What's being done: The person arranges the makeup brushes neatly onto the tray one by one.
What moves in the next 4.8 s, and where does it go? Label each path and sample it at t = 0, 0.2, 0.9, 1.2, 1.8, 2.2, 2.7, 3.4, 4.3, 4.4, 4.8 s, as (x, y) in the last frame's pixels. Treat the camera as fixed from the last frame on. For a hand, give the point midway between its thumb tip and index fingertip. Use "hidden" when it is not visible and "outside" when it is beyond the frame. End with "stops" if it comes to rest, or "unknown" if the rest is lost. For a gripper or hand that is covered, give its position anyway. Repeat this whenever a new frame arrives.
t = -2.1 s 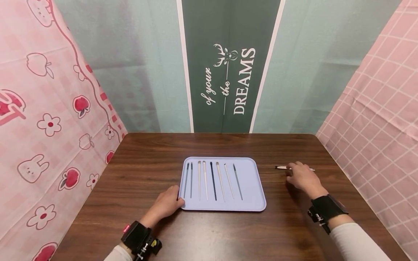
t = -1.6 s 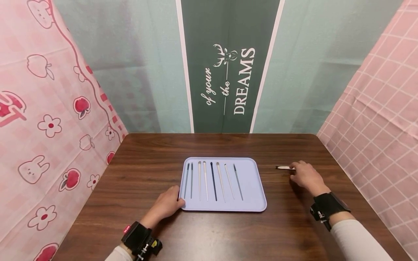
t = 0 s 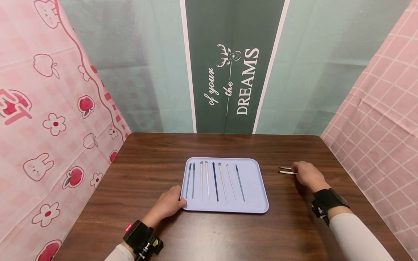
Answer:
white makeup brush: (296, 173) (296, 174) (294, 173) (290, 173) (280, 176) (268, 180) (255, 182) (250, 184) stops
right hand: (303, 175) (303, 177) (301, 176) (297, 176) (284, 176) (273, 180) (262, 183) (257, 186) (255, 187) stops

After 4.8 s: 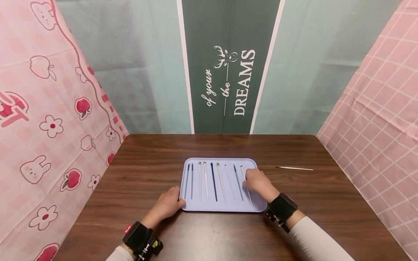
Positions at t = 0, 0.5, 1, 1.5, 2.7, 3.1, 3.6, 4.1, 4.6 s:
right hand: (252, 186) (252, 185) (263, 174) (281, 173) (297, 171) stops

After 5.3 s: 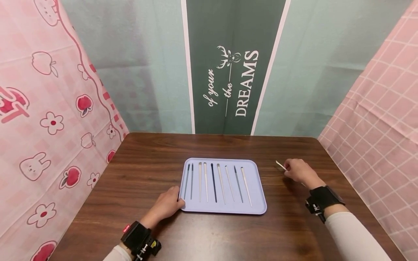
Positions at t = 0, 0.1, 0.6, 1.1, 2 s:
white fine-tipped makeup brush: (291, 174) (290, 174) (282, 177) (269, 182) (255, 184)
right hand: (293, 173) (292, 173) (284, 175) (273, 179) (262, 182)

